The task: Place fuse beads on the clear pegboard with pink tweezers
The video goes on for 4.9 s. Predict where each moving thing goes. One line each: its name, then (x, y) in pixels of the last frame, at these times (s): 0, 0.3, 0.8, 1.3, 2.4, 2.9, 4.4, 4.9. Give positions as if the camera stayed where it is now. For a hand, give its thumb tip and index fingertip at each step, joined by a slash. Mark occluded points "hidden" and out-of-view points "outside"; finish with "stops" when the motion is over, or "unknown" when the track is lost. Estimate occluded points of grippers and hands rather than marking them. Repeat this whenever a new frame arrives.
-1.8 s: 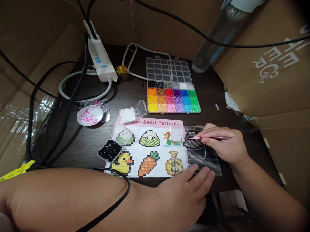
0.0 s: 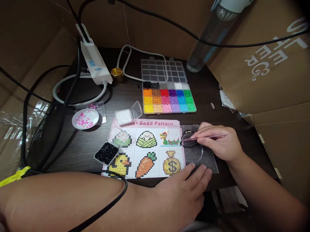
left hand: (195, 208)/(202, 195) (197, 208)/(203, 196) (198, 207)/(203, 194) (198, 207)/(202, 196) (195, 206)/(202, 193) (195, 206)/(202, 194) (200, 208)/(204, 198) (202, 211)/(205, 198)

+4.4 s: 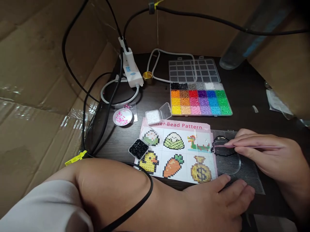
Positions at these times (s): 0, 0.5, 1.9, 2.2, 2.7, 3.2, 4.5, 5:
left hand: (237, 226)/(241, 215) (239, 230)/(243, 217) (238, 228)/(242, 216) (238, 228)/(240, 217) (234, 223)/(239, 210) (233, 223)/(239, 209) (231, 224)/(240, 212) (231, 224)/(240, 212)

